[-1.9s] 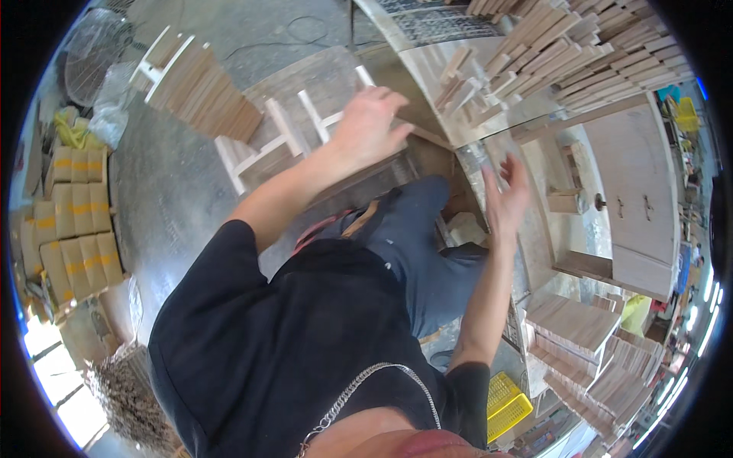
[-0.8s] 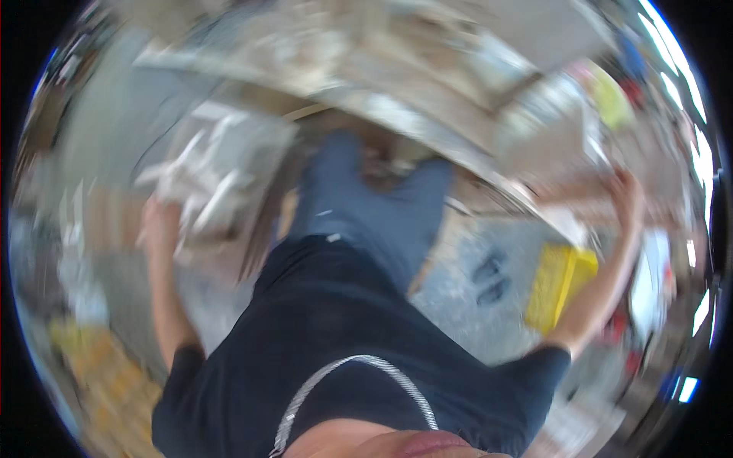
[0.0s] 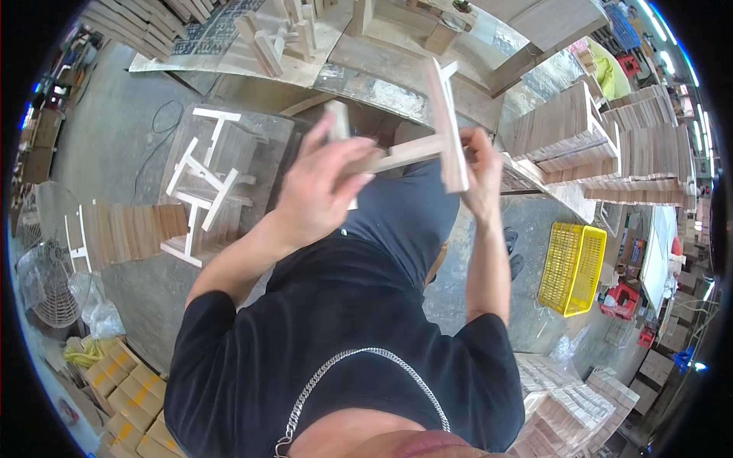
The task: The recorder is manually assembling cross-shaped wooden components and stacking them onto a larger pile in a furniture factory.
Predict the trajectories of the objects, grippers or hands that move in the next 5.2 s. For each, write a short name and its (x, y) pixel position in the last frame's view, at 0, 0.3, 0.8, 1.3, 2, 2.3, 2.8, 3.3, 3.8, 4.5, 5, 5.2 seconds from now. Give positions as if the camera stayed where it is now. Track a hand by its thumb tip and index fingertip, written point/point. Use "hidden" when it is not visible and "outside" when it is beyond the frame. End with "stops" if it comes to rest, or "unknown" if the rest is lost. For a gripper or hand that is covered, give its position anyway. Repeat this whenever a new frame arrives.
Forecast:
H-shaped wooden frame piece: (403, 153) (444, 164) (435, 139) (421, 91) (442, 27) (444, 25) (441, 24) (444, 32) (362, 50) (285, 27) (285, 32) (283, 33)
H-shaped wooden frame piece: (449, 109) (444, 143) (425, 126) (416, 85) (459, 38) (464, 40) (458, 37) (453, 44) (342, 53) (289, 28) stops
left hand: (355, 169)/(362, 145) (408, 164)/(421, 150) (407, 147)/(412, 138) (404, 87)/(407, 93) (427, 32)/(419, 26) (430, 32)/(421, 26) (426, 29)/(418, 19) (419, 35)/(410, 30) (305, 44)/(311, 51) (281, 69)/(267, 65) (295, 63)/(263, 62) (292, 59)/(263, 58)
right hand: (450, 146)/(453, 137) (444, 164)/(447, 156) (429, 161)/(432, 144) (436, 105)/(429, 109) (483, 41)/(461, 44) (495, 67)/(481, 69) (496, 190)/(487, 191) (477, 193)/(474, 190) (413, 79)/(402, 60) (311, 11)/(316, 11) (301, 57)/(317, 25) (300, 55)/(317, 23)

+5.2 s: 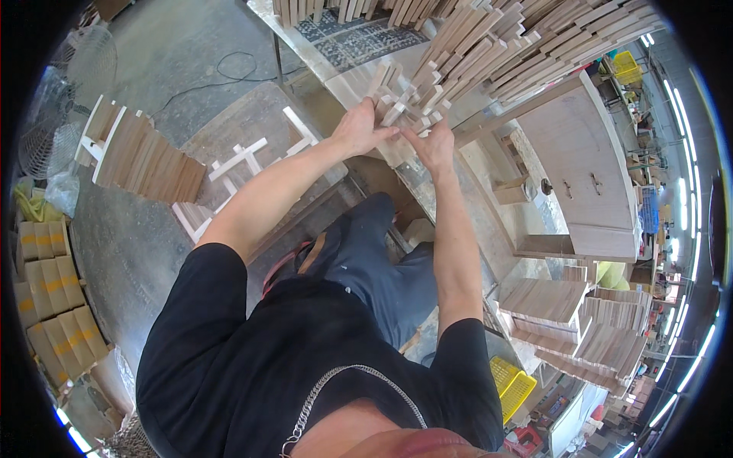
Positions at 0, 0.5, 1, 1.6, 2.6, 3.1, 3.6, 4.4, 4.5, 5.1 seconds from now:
H-shaped wooden frame piece: (251, 164) (251, 164) (259, 174) (349, 172) (475, 306) (473, 273) (476, 248) (495, 218) (502, 207) (515, 188)
H-shaped wooden frame piece: hidden hidden hidden (577, 331) (468, 270) (470, 266) (475, 248) (496, 220) (503, 210) (521, 200)
left hand: (397, 132)/(373, 108) (387, 128)/(364, 103) (272, 218)/(257, 205) (315, 218)/(325, 206) (439, 304)/(454, 294) (440, 272)/(451, 261) (448, 250)/(454, 240) (468, 219)/(468, 209) (476, 209)/(474, 199) (505, 188)/(500, 177)
right hand: (402, 131)/(432, 112) (396, 129)/(421, 116) (430, 199)/(451, 180) (578, 354)/(587, 347) (459, 302)/(464, 290) (468, 295)/(468, 289) (479, 274)/(474, 271) (507, 241)/(495, 237) (515, 230)/(501, 226) (538, 222)/(523, 214)

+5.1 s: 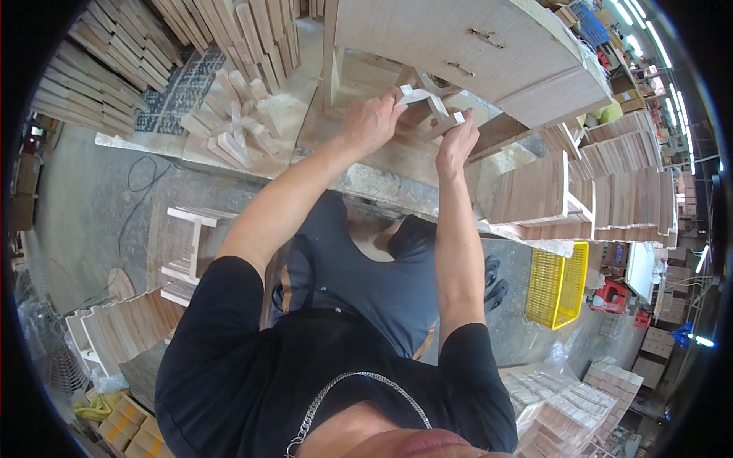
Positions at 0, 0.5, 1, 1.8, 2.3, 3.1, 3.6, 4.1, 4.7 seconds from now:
H-shaped wooden frame piece: (419, 96) (411, 93) (415, 82) (405, 82) (415, 93) (417, 107) (283, 176) (217, 104) (229, 72)
H-shaped wooden frame piece: (435, 103) (430, 102) (434, 92) (424, 91) (429, 98) (423, 107) (290, 173) (230, 101) (244, 66)
left hand: (403, 108)/(391, 100) (399, 102)/(387, 94) (402, 96)/(388, 92) (396, 89)/(383, 85) (401, 107)/(385, 106) (398, 125)/(383, 123) (245, 175)/(256, 186) (164, 158)/(171, 148) (253, 152)/(219, 142)
right hand: (468, 113)/(448, 115) (470, 237)/(462, 235) (466, 253)/(458, 250) (454, 198)/(462, 190) (433, 112)/(446, 113) (430, 133)/(442, 131) (386, 189)/(361, 168) (265, 103)/(266, 82) (265, 57)/(262, 46)

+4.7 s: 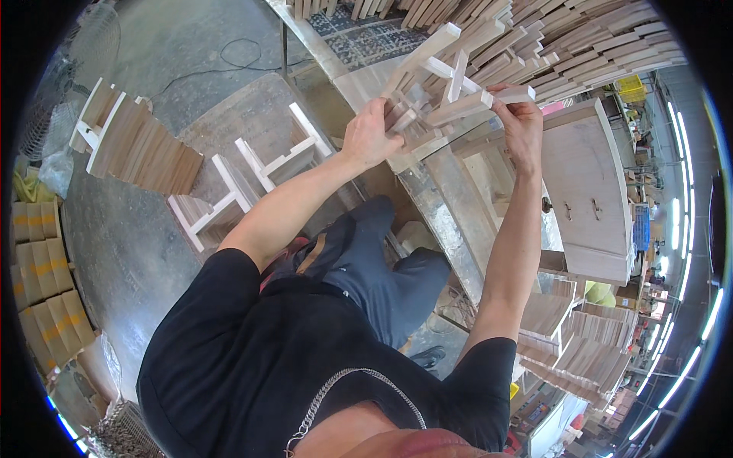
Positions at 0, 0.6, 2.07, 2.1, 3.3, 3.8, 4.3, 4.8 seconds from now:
H-shaped wooden frame piece: (456, 78) (428, 97) (424, 108) (424, 110) (424, 112) (427, 113) stops
H-shaped wooden frame piece: (457, 81) (432, 100) (420, 111) (420, 113) (420, 114) (423, 115) (432, 122) (432, 122)
H-shaped wooden frame piece: hidden hidden (281, 157) (281, 157) (281, 157) (281, 157) (281, 157) (265, 161)
left hand: (399, 135)/(383, 103) (398, 136)/(383, 106) (413, 140)/(381, 103) (413, 140)/(382, 103) (408, 136)/(381, 101) (413, 137)/(384, 103) (360, 145)/(340, 113) (281, 159)/(266, 154)
right hand: (487, 99)/(489, 90) (461, 110)/(462, 105) (465, 106)/(454, 112) (470, 110)/(455, 112) (468, 122)/(457, 120) (422, 167)/(447, 149) (442, 244)/(459, 229) (443, 261)/(457, 246)

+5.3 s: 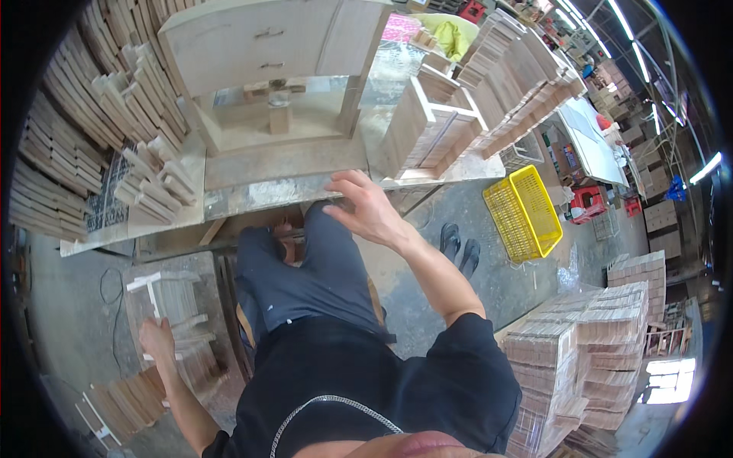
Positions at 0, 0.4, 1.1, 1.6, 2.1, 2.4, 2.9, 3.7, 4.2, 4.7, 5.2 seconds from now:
H-shaped wooden frame piece: (155, 303) (143, 306) (139, 321) (322, 238) (309, 215) (296, 209) (279, 190) (274, 108) (274, 102) stops
H-shaped wooden frame piece: (450, 111) (450, 111) (441, 97) (311, 199) (294, 207) (282, 202) (272, 191) (288, 110) (291, 107) stops
left hand: (161, 319)/(153, 325) (154, 325)/(150, 335) (166, 330)/(164, 318) (303, 264)/(297, 249) (290, 236)/(293, 234) (280, 229)/(285, 229) (266, 204)/(273, 212) (262, 120)/(254, 122) (266, 110)/(256, 111) (264, 110)/(256, 109) (269, 106)/(260, 109)
right hand: (331, 208)/(330, 185) (471, 119)/(473, 105) (454, 127)/(457, 119) (334, 235)/(330, 217) (316, 232)/(316, 221) (305, 224)/(304, 217) (292, 202)/(292, 205) (311, 97)/(295, 111) (340, 146)/(335, 153) (385, 211)/(387, 216) (378, 214)/(381, 216)

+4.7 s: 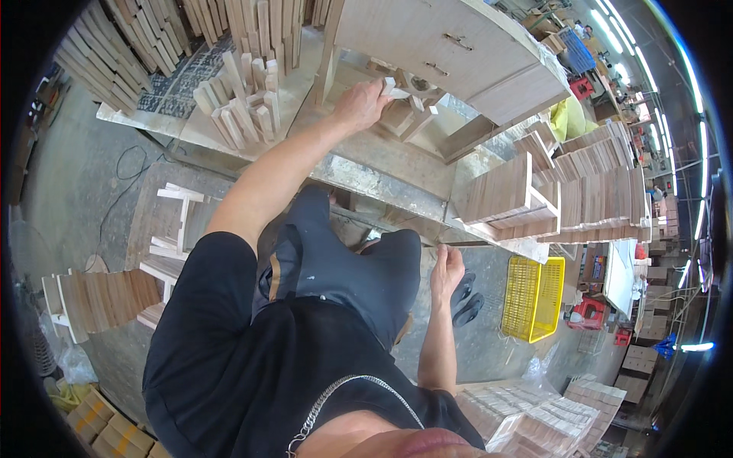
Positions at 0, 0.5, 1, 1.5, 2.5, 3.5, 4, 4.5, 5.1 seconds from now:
H-shaped wooden frame piece: (401, 94) (406, 93) (375, 165) (301, 49) (249, 69) (262, 83) (259, 89) (253, 93) (259, 98)
H-shaped wooden frame piece: (417, 106) (419, 104) (367, 165) (302, 43) (247, 65) (258, 83) (255, 90) (249, 93) (255, 97)
left hand: (390, 95)/(382, 87) (397, 94)/(385, 90) (340, 143)/(341, 155) (266, 127)/(215, 117) (264, 129)/(223, 116) (273, 134)/(219, 122) (275, 130)/(220, 122) (274, 133)/(221, 121) (267, 135)/(219, 119)
right hand: (443, 244)/(441, 248) (442, 248)/(442, 250) (425, 201)/(419, 182) (355, 53)/(361, 42) (275, 36)/(277, 32) (284, 62)/(293, 55) (282, 52)/(298, 67) (288, 62)/(302, 64) (261, 152)/(261, 139)

